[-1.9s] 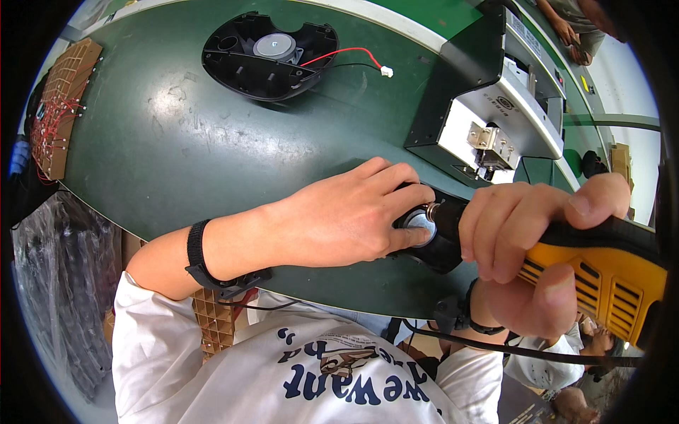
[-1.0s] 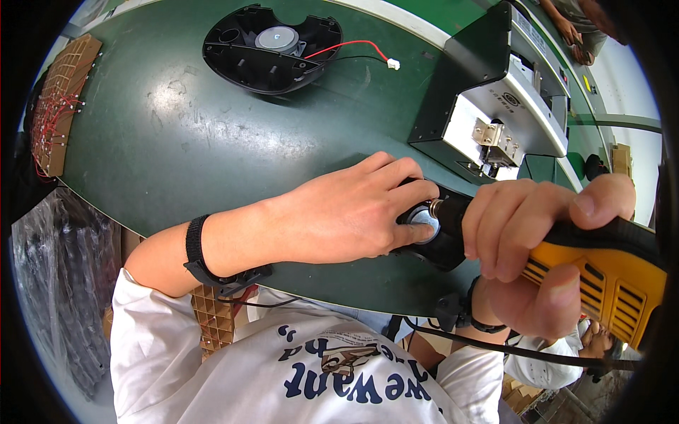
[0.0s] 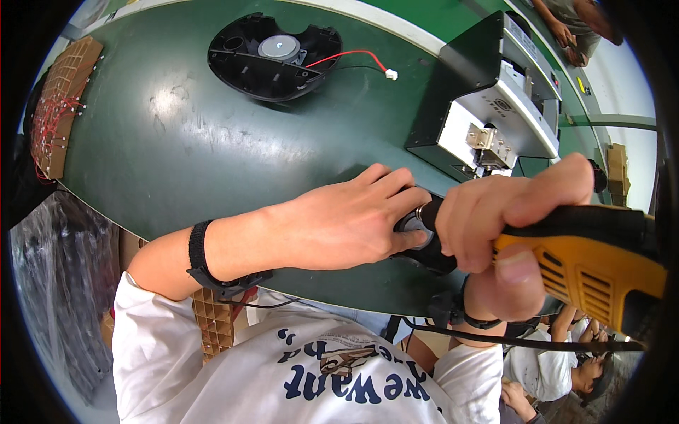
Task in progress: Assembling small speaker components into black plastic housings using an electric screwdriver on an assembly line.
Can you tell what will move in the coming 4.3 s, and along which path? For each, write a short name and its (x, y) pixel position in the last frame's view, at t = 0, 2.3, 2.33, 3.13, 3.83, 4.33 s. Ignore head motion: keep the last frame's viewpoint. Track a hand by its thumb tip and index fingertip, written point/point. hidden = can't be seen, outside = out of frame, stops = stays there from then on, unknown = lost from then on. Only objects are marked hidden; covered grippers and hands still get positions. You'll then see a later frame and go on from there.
yellow and black electric screwdriver: (546, 246) (559, 282) (560, 282) (586, 289) (584, 273) (585, 268)
black plastic housing with speaker: (418, 229) (416, 219) (416, 220) (421, 214) (416, 216) (425, 222)
left hand: (396, 250)/(412, 234) (376, 245)/(428, 225) (376, 243)/(428, 224) (390, 254)/(431, 210) (402, 180)/(407, 172) (411, 258)/(424, 184)
right hand: (485, 250)/(528, 190) (558, 324)/(569, 304) (557, 328)/(569, 307) (574, 348)/(588, 327) (608, 361)/(591, 320) (614, 352)/(616, 286)

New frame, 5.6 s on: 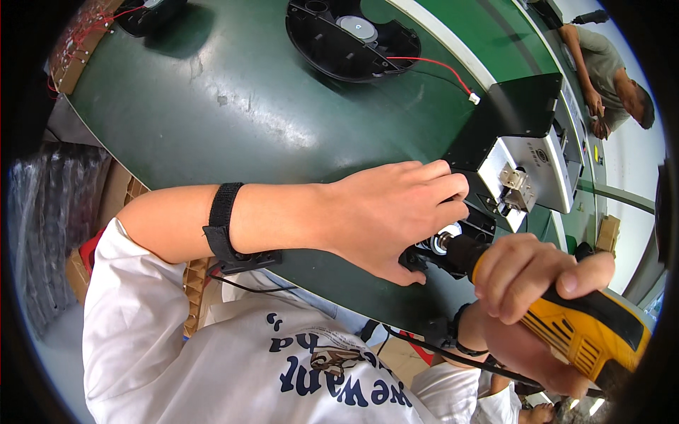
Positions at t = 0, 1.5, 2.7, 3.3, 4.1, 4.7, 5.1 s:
yellow and black electric screwdriver: (541, 297) (588, 347) (540, 304) (534, 295) (547, 291) (555, 291) (580, 305)
black plastic housing with speaker: (446, 235) (442, 233) (439, 247) (441, 243) (433, 241) (438, 244) (441, 245)
left hand: (412, 265)/(458, 217) (402, 258)/(447, 234) (405, 274)/(442, 237) (406, 270)/(453, 224) (390, 269)/(424, 259) (399, 274)/(421, 261) (401, 269)/(441, 253)
right hand: (556, 410)/(579, 273) (578, 421)/(620, 328) (536, 412)/(596, 295) (535, 403)/(583, 279) (553, 381)/(586, 262) (550, 399)/(585, 253) (566, 416)/(597, 306)

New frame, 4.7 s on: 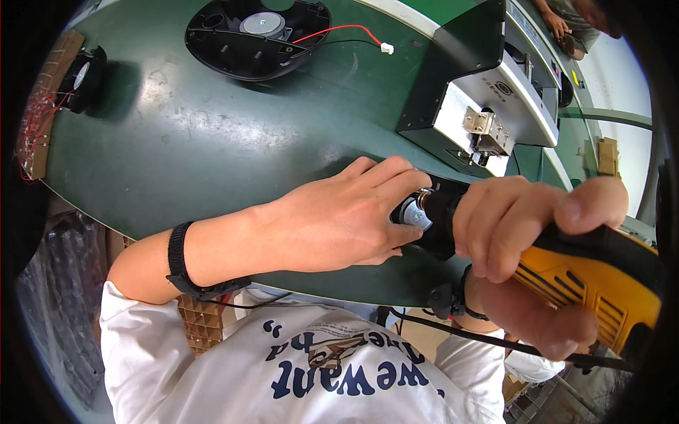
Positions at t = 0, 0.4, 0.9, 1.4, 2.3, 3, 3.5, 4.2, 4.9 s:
yellow and black electric screwdriver: (546, 254) (587, 261) (585, 257) (589, 267) (552, 266) (569, 280) (565, 259) (555, 258) (556, 268)
black plastic housing with speaker: (418, 214) (422, 214) (413, 216) (411, 214) (402, 214) (409, 217) (417, 213) (417, 212) (412, 215)
left hand: (385, 255)/(405, 236) (388, 249)/(424, 222) (377, 242)/(425, 220) (370, 243)/(420, 226) (364, 242)/(412, 230) (366, 240)/(423, 230) (378, 243)/(423, 225) (379, 252)/(403, 229) (376, 249)/(394, 223)
right hand: (557, 390)/(579, 197) (587, 395)/(609, 262) (617, 319)/(600, 283) (627, 294)/(609, 288) (578, 297)/(567, 302) (595, 326)/(590, 313) (604, 361)/(615, 280) (593, 361)/(599, 260) (583, 376)/(585, 232)

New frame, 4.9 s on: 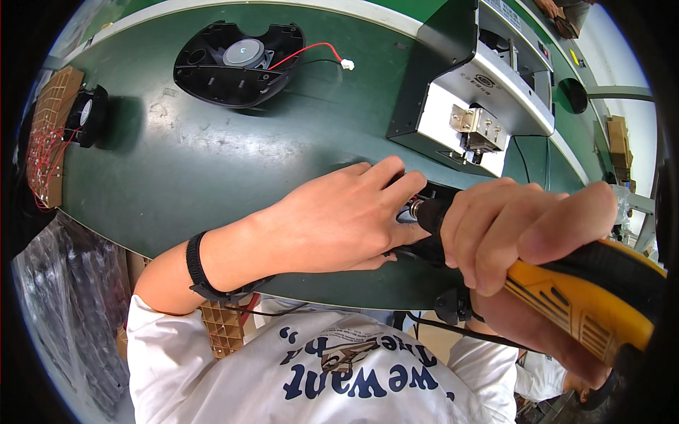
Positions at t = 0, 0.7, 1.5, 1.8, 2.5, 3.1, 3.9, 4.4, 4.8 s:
yellow and black electric screwdriver: (546, 276) (580, 262) (585, 259) (585, 257) (565, 262) (554, 273) (610, 191) (605, 194) (580, 303)
left hand: (380, 256)/(397, 229) (376, 250)/(429, 232) (377, 249)/(409, 239) (377, 247)/(411, 235) (397, 238)/(413, 216) (397, 239)/(416, 212) (381, 253)/(425, 213) (379, 242)/(422, 214) (386, 243)/(419, 222)
right hand: (578, 394)/(576, 235) (600, 391)/(596, 300) (614, 338)/(579, 325) (624, 335)/(619, 274) (537, 262)/(553, 212) (557, 294)/(574, 245) unknown

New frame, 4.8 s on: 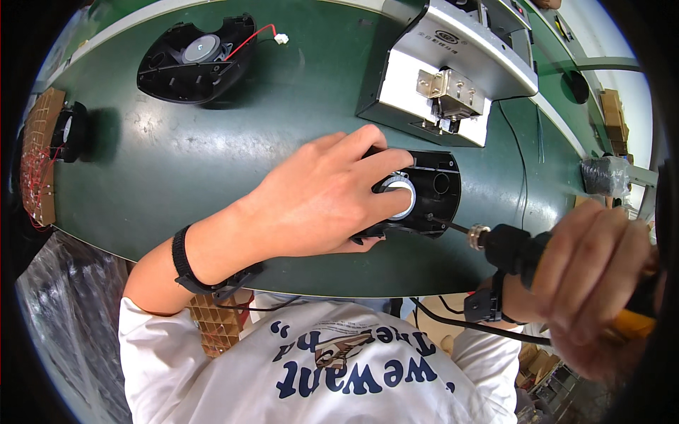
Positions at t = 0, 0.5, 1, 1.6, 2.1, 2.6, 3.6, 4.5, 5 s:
yellow and black electric screwdriver: (584, 281) (538, 280) (532, 280) (509, 291) (515, 293) (579, 260) (549, 228) hidden hidden
black plastic housing with speaker: (399, 195) (404, 196) (403, 195) (407, 193) (406, 195) (410, 199) (408, 201) outside outside
left hand: (366, 228)/(397, 202) (364, 228)/(395, 203) (364, 226)/(395, 201) (365, 227)/(397, 202) (364, 227)/(398, 202) (372, 236)/(401, 209) (364, 238)/(388, 208) outside outside
right hand: (611, 325)/(628, 267) (543, 373)/(593, 279) (530, 367)/(587, 275) (457, 389)/(536, 310) (487, 385)/(536, 289) (586, 378)/(649, 233) (498, 308)/(544, 185) unknown

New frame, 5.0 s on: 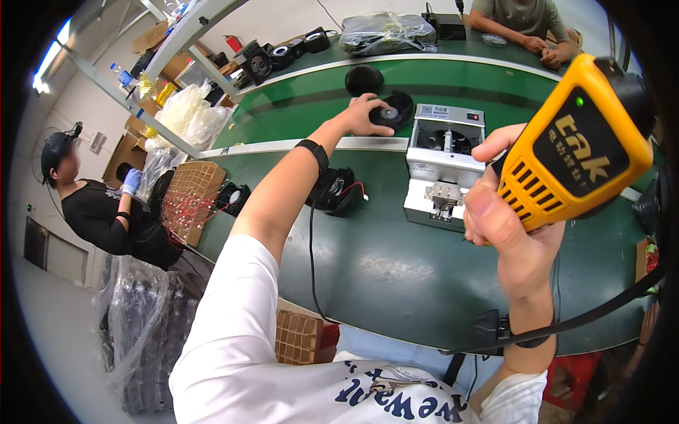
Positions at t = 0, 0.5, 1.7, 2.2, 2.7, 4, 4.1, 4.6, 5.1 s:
yellow and black electric screwdriver: (552, 159) (549, 148) (495, 187) (469, 195) hidden (460, 184) (461, 185) (471, 227) (433, 223)
black plastic housing with speaker: (332, 189) (333, 185) (429, 275) (430, 279) (430, 278) stops
left hand: (388, 132)/(386, 105) (328, 216)/(341, 167) (405, 303)/(421, 276) (405, 299)/(419, 281) (409, 301)/(424, 279) (409, 302)/(427, 276) stops
right hand: (472, 188)/(483, 144) (478, 175)/(482, 135) (545, 169)/(501, 130) (487, 128)/(465, 129) unknown

